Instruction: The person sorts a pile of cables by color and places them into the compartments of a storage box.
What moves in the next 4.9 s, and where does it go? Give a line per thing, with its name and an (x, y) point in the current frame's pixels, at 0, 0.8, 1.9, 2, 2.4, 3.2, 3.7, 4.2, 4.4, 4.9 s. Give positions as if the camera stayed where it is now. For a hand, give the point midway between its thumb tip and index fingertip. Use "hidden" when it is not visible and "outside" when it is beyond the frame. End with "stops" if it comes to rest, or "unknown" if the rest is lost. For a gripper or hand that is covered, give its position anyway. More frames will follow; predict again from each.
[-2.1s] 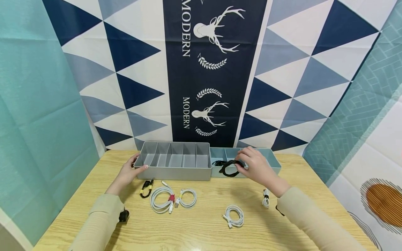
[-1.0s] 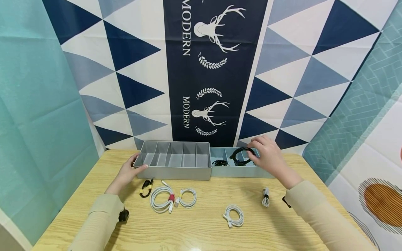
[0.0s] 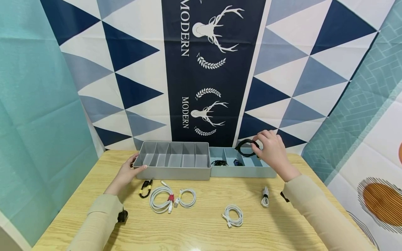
coiled black cable: (247, 148) (251, 147) (250, 152) (250, 152) (251, 155) (252, 157) (251, 158) stops
right hand: (260, 143) (263, 142) (262, 148) (262, 149) (263, 151) (263, 153) (263, 155) (265, 153) stops

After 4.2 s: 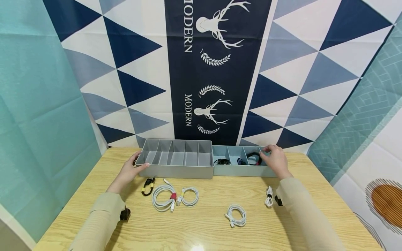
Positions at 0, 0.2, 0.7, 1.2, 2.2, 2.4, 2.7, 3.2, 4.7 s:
right hand: (269, 153) (269, 152) (269, 150) (263, 148) (247, 149) (241, 151) (228, 156) (213, 163) (177, 176)

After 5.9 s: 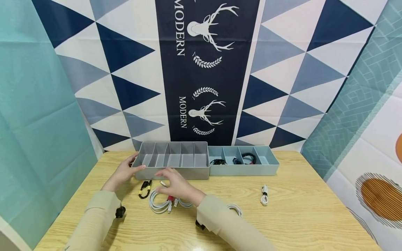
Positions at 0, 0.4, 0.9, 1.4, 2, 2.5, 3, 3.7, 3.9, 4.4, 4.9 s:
black cable with yellow ties: (145, 190) (145, 190) (145, 190) (145, 190) (146, 191) (145, 192) (144, 193) (147, 191) (148, 190) (152, 187) (156, 179)
right hand: (161, 183) (160, 186) (155, 191) (153, 190) (152, 190) (154, 189) (155, 191) (156, 189) (158, 188) (162, 184) (166, 177)

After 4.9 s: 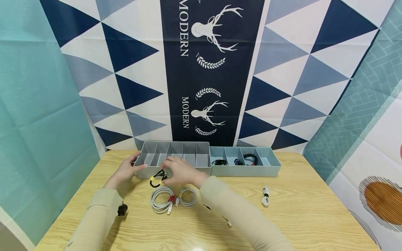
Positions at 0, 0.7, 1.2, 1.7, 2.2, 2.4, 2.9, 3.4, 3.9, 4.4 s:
black cable with yellow ties: (158, 178) (166, 167) (172, 157) (188, 148) (203, 138) (210, 135) (228, 131) (245, 131) (257, 134) (265, 135)
right hand: (168, 176) (176, 165) (183, 155) (198, 145) (213, 137) (220, 133) (237, 130) (253, 131) (267, 134) (276, 135)

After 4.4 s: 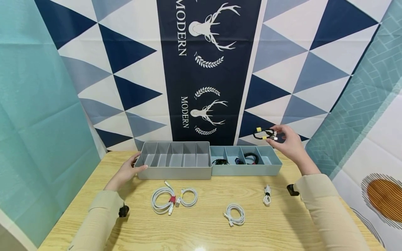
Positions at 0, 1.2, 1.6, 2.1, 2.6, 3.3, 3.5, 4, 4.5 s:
black cable with yellow ties: (264, 134) (273, 149) (274, 153) (272, 155) (270, 156) (270, 156) (270, 156) (267, 161) (267, 161)
right hand: (276, 134) (285, 150) (284, 154) (282, 156) (277, 155) (276, 155) (276, 154) (277, 152) (281, 151)

